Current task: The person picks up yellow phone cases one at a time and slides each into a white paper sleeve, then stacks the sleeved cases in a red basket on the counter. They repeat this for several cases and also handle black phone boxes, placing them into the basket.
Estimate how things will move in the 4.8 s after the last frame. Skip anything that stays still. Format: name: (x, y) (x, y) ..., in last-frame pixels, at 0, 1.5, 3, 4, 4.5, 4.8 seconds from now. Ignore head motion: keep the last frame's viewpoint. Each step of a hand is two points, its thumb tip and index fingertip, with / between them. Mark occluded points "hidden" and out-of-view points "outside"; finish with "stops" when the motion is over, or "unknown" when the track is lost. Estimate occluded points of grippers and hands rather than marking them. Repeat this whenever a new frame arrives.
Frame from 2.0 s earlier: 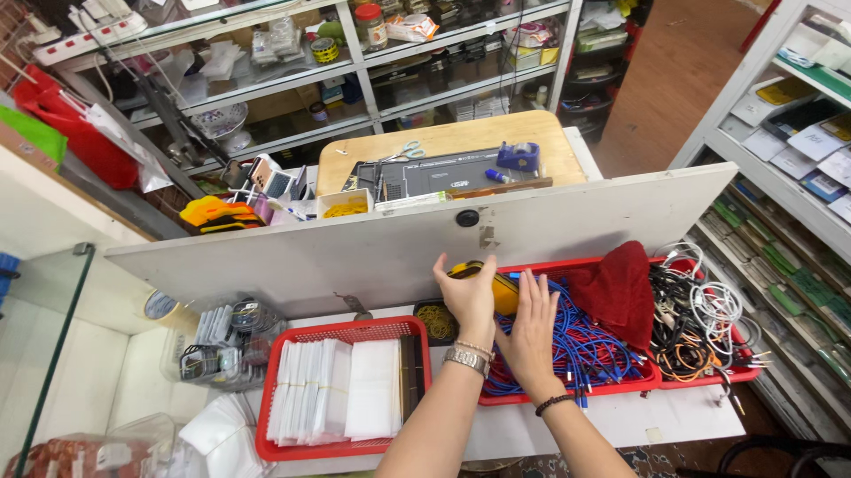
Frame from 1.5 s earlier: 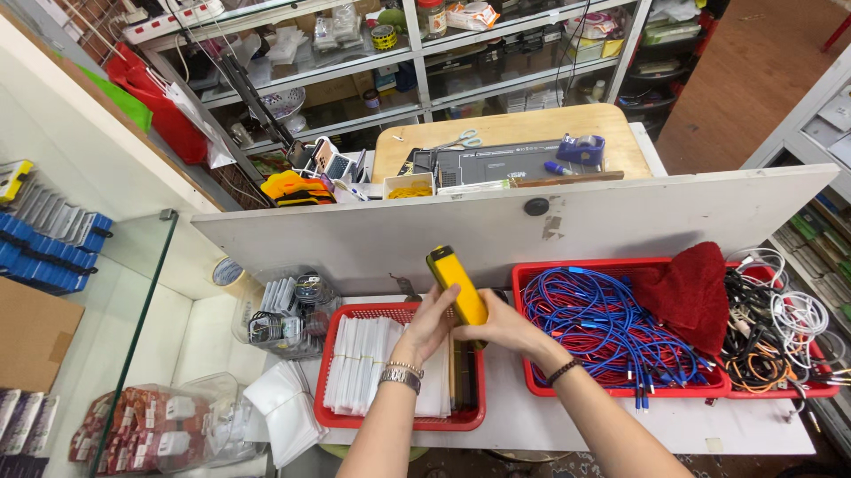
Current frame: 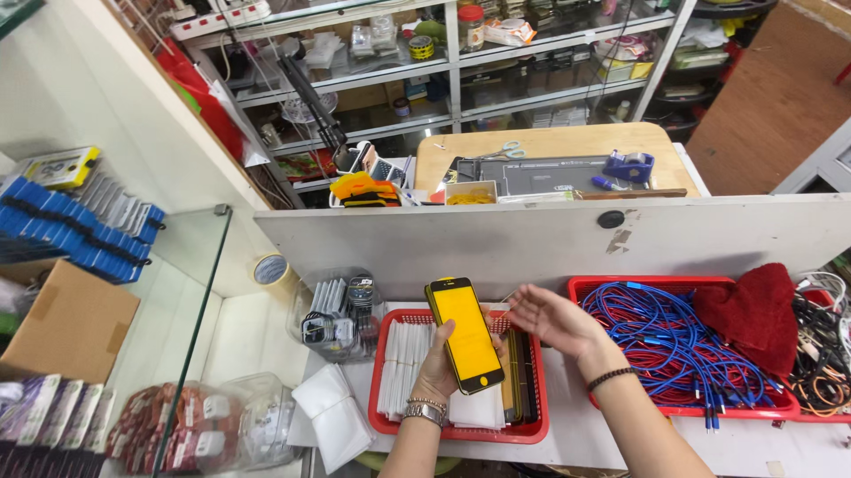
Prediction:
stack of yellow screen protectors: (465, 333) (564, 355) (557, 377) (493, 370) (489, 382) (489, 382)
loose stack of white sleeves: (479, 402) (483, 372) (481, 373) (421, 346) (429, 330) (414, 335)
left hand: (456, 319)/(486, 310) (499, 378)/(458, 363) (493, 369)/(452, 374) (429, 348)/(409, 335) (408, 341)/(394, 319) (389, 352)/(374, 317)
right hand: (533, 285)/(521, 290) (587, 349)/(575, 334) (556, 362)/(559, 331) (484, 359)/(481, 336) (428, 331)/(428, 308) (401, 360)/(410, 327)

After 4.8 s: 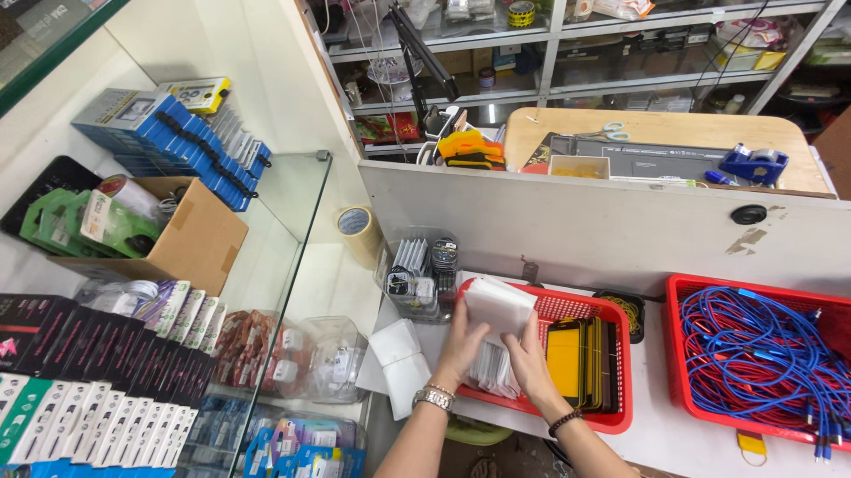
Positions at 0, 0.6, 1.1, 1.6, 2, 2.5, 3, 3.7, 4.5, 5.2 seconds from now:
loose stack of white sleeves: (499, 309) (460, 342) (416, 360) (435, 375) (421, 378) stops
rubber-banded bundle of white sleeves: (402, 366) (392, 347) (373, 366) stops
bundle of sleeved screen protectors: hidden hidden hidden (506, 344) (532, 352) (588, 353) (592, 334) (572, 355) (515, 329) (485, 339)
left hand: (493, 320)/(477, 283) (400, 368)/(358, 313) (396, 348)/(381, 327) (422, 334)/(417, 319) (522, 325)/(507, 316) (601, 299)/(625, 322) (577, 300)/(588, 297) (593, 335)/(575, 316) (522, 319)/(507, 299) (489, 313)/(469, 298)
right hand: (503, 329)/(514, 299) (457, 342)/(458, 327) (425, 349)/(436, 328) (488, 340)/(519, 323) (527, 352)/(544, 341) (598, 341)/(605, 335) (646, 380)/(650, 380) (644, 296)/(656, 289) (542, 348)/(541, 345) (527, 338)/(530, 332)

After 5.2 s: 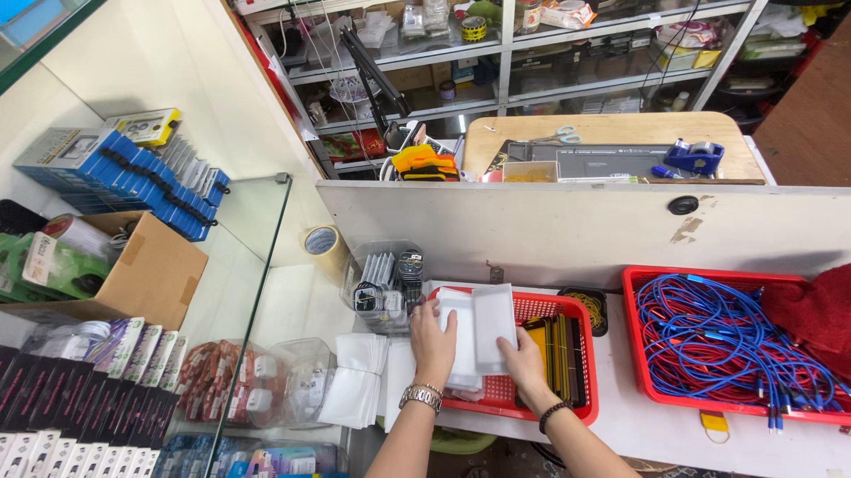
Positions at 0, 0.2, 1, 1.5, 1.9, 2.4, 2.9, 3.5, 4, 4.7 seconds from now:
bundle of sleeved screen protectors: (456, 339) (474, 346) stops
black-framed screen protector marked 5D: (495, 327) (497, 322) (622, 306) (717, 330) stops
black-framed screen protector marked 6: hidden hidden hidden hidden hidden (488, 315) (572, 323) (670, 297) (743, 331) (736, 327)
white paper sleeve: (495, 327) (500, 323) (658, 325) (606, 334) (544, 368) (544, 368) (544, 368) hidden hidden hidden
white paper sleeve: hidden hidden hidden hidden hidden (488, 315) (571, 323) (628, 353) (544, 352) (525, 386)
left hand: (456, 313)/(437, 301) (493, 285)/(498, 281) (647, 315)/(641, 318) (575, 315)/(562, 312) (518, 334)/(483, 304) (484, 299)/(467, 295) (563, 302)/(565, 304) (624, 333)/(622, 333) (538, 335)/(511, 312) (506, 283)/(503, 277)
right hand: (494, 333)/(497, 327) (507, 338)/(501, 324) (665, 261)/(653, 264) (730, 283)/(756, 253) (694, 282)/(703, 257) (524, 341)/(522, 329) (600, 306)/(593, 299) (698, 254)/(694, 245) (726, 310)/(757, 264) (540, 344)/(529, 337)

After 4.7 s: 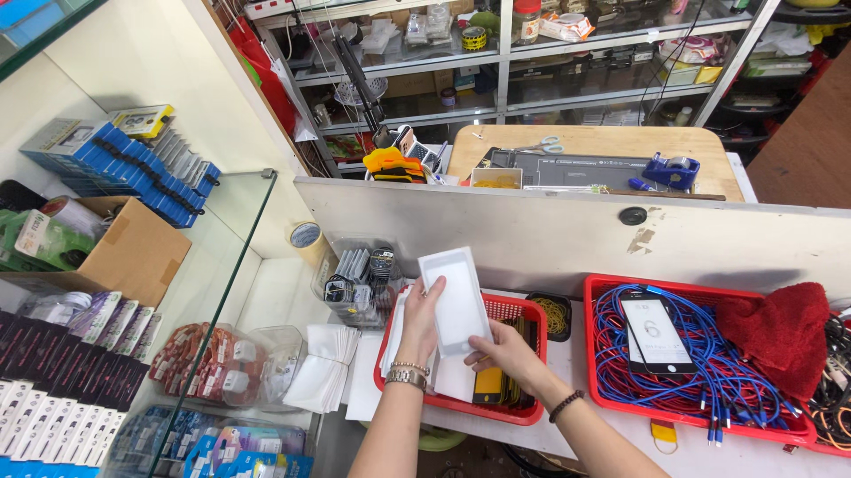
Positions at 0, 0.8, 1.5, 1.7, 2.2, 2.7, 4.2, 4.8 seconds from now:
black-framed screen protector: (456, 301) (567, 285) (650, 327) (651, 337) stops
black-framed screen protector: hidden hidden (413, 340) (417, 341) (422, 323) (507, 328) (668, 340) (668, 340)
black-framed screen protector: hidden hidden hidden hidden hidden hidden (399, 336) (482, 319)
white paper sleeve: (456, 301) (529, 352) (467, 366) (467, 366) (467, 366) (467, 366) hidden hidden
white paper sleeve: hidden hidden (414, 341) (418, 342) (420, 324) (506, 341) (451, 369) (451, 369)
white paper sleeve: hidden hidden hidden hidden hidden hidden (401, 336) (483, 327)
left hand: (442, 278)/(442, 273) (523, 334)/(526, 334) (411, 330)/(387, 323) (410, 309)/(389, 308) (428, 308)/(415, 297) (506, 327)/(507, 327) (401, 319)/(383, 318) (485, 313)/(487, 309)
right hand: (472, 337)/(467, 331) (584, 279)/(604, 255) (636, 308)/(655, 279) (534, 316)/(540, 301) (460, 349)/(463, 337) (523, 297)/(520, 290) (453, 344)/(455, 331) (502, 305)/(504, 291)

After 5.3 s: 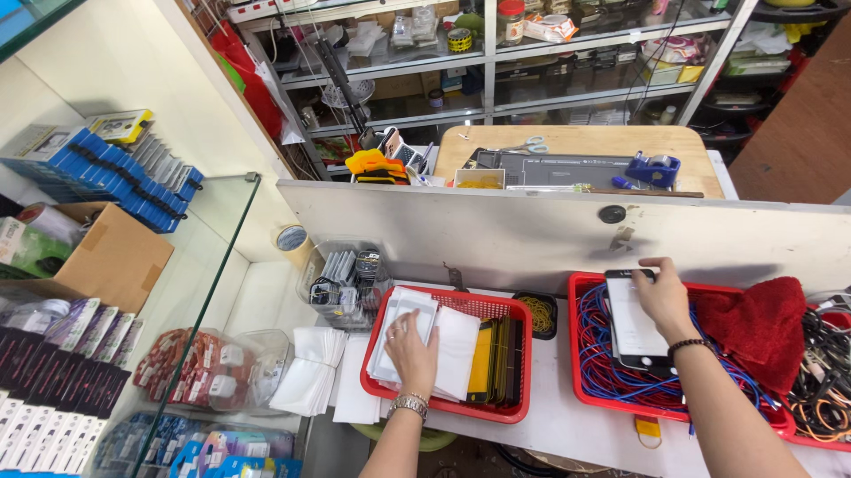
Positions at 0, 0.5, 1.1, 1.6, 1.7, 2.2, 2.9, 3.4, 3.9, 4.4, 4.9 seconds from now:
black-framed screen protector: hidden (398, 338) (413, 325) (473, 344) (486, 334) (609, 287) (616, 324) (616, 324) hidden hidden hidden
black-framed screen protector: hidden hidden hidden (393, 342) (393, 342) (393, 342) (381, 340) (442, 302) (599, 293) (628, 326) (626, 331)
screen protector with rhino logo: hidden hidden hidden hidden hidden hidden hidden hidden (395, 337) (389, 336) (433, 317)
white paper sleeve: hidden (396, 338) (401, 325) (466, 346) (478, 350) (464, 354) (430, 365) (430, 365) hidden hidden hidden
white paper sleeve: hidden hidden hidden (393, 342) (393, 342) (393, 342) (379, 340) (437, 309) (445, 357) (427, 371) (427, 371)
white paper sleeve: hidden hidden hidden hidden hidden hidden hidden hidden (395, 337) (388, 336) (425, 318)
left hand: (438, 328)/(417, 308) (402, 326)/(374, 321) (409, 302)/(412, 294) (482, 328)/(485, 326) (489, 332)/(492, 333) (474, 342)/(464, 339) (389, 323)/(367, 317) (440, 296)/(447, 297) (453, 334)/(430, 316) (397, 333)/(366, 319) (427, 286)/(435, 289)
right hand: (631, 264)/(644, 254) (576, 291)/(590, 265) (436, 358)/(430, 348) (495, 301)/(493, 304) (510, 282)/(507, 287) (618, 278)/(637, 265) (542, 301)/(550, 283) (457, 332)/(452, 325) (615, 256)/(632, 246) (607, 301)/(630, 272) (452, 351)/(450, 357)

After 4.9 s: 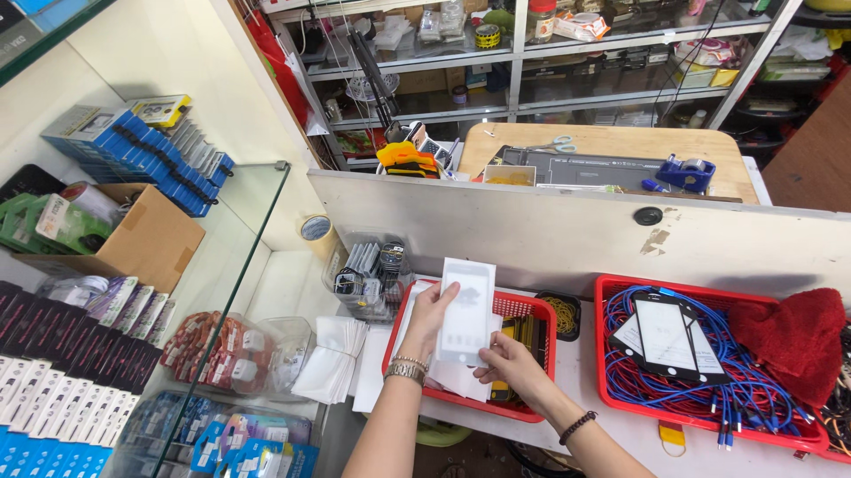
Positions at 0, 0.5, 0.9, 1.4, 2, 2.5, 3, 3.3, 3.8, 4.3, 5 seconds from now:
screen protector with rhino logo: (465, 312) (523, 311) (658, 332) (671, 340) (671, 340) (671, 340) (671, 340) hidden hidden hidden hidden
black-framed screen protector marked 5D: hidden hidden hidden (429, 327) (407, 308) (501, 320) (577, 317) (656, 306) (669, 335) (690, 343) (690, 343)
screen protector with rhino logo: hidden hidden hidden hidden hidden (425, 327) (425, 327) (425, 327) (424, 327) (459, 318) (576, 285)
white paper sleeve: (465, 312) (508, 350) (479, 364) (479, 364) (479, 364) (479, 364) hidden hidden hidden hidden hidden
white paper sleeve: hidden hidden hidden (435, 327) (402, 316) (523, 343) (689, 386) (571, 365) (492, 362) stops
white paper sleeve: hidden hidden hidden hidden hidden (425, 327) (425, 327) (425, 327) (424, 327) (459, 318) (517, 368)
left hand: (460, 281)/(468, 284) (505, 333)/(495, 337) (444, 323)/(421, 304) (441, 336)/(399, 314) (418, 302)/(409, 289) (497, 303)/(503, 302) (548, 337)/(544, 338) (512, 342)/(499, 336) (434, 333)/(399, 312) (458, 288)/(464, 286) (527, 350)/(525, 353)
right hand: (482, 347)/(480, 352) (550, 270)/(543, 274) (644, 290)/(674, 264) (601, 301)/(615, 272) (451, 346)/(457, 326) (517, 328)/(518, 314) (609, 269)/(605, 269) (692, 276)/(702, 268) (649, 305)/(686, 274) (481, 351)/(483, 353) (619, 251)/(614, 252)

